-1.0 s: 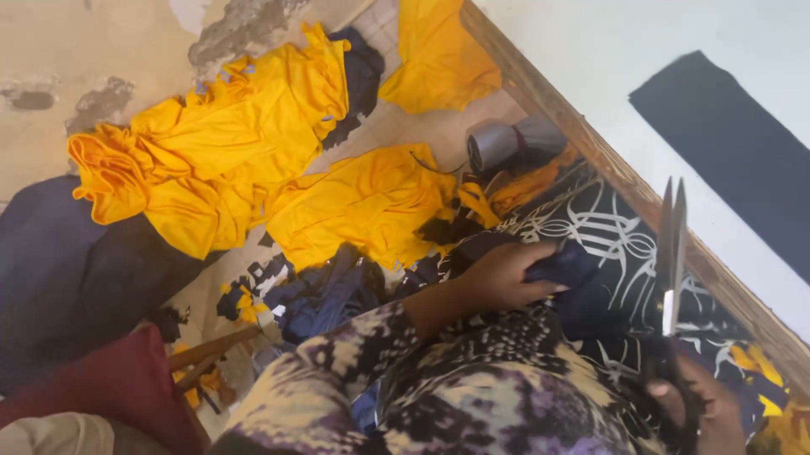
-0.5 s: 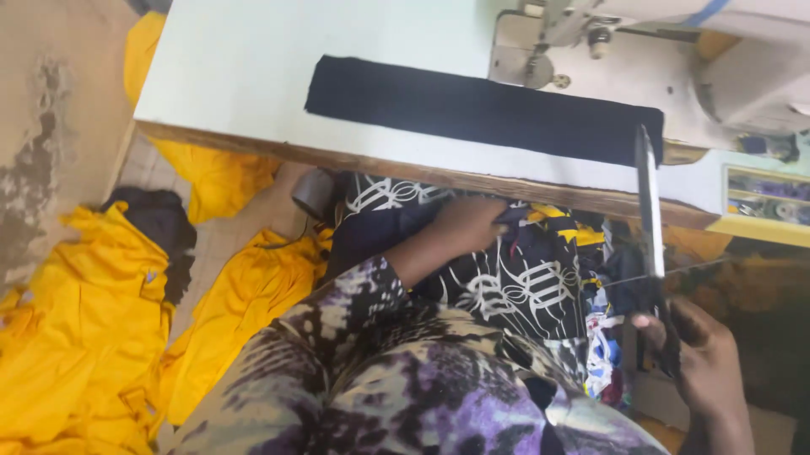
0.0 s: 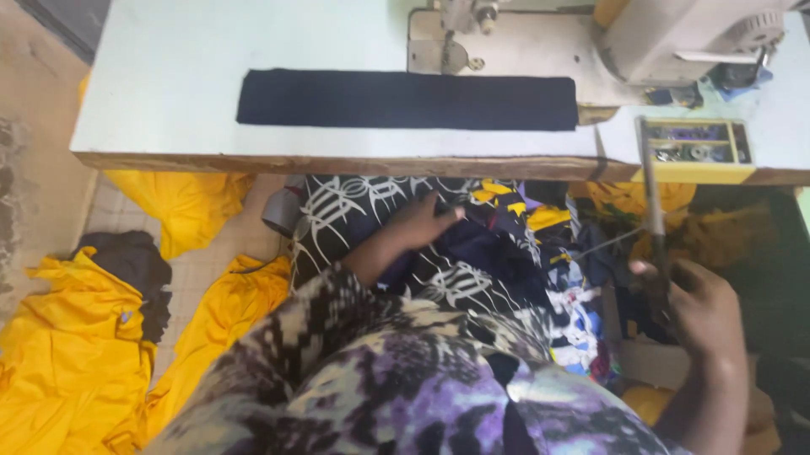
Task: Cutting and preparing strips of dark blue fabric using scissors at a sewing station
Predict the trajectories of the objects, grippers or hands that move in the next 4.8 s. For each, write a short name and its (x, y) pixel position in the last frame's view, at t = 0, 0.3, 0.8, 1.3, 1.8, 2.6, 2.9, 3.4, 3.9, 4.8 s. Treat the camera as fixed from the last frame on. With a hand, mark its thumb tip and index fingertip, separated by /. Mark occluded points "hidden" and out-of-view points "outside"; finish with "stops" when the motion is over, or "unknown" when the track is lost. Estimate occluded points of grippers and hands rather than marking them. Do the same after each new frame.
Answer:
black-handled scissors: (657, 240) (622, 181) (601, 117) (613, 103) (606, 100) stops
dark blue fabric scrap: (471, 246) (412, 242) (543, 263) (575, 208) (540, 213) hidden hidden hidden hidden hidden
long dark blue fabric strip: (406, 100) (406, 100) (406, 100) (406, 100) (406, 100) (429, 118) (421, 248) (422, 237) (413, 124) (403, 152)
left hand: (471, 209)/(450, 200) (552, 323)/(582, 319) (528, 255)/(549, 255) (571, 234)/(572, 250) (370, 117)/(382, 135) (292, 132)/(307, 122) (301, 251)/(310, 226) (305, 209)/(306, 213) (248, 118)/(278, 108) (264, 151)/(258, 118)
right hand: (638, 262)/(643, 279) (609, 212)/(623, 221) (605, 156)/(620, 154) (614, 144)/(622, 124) (592, 229)/(591, 237) (547, 140)/(539, 124) (528, 272)/(538, 272) (553, 260)/(554, 250) (569, 132)/(551, 122) (549, 190)/(542, 149)

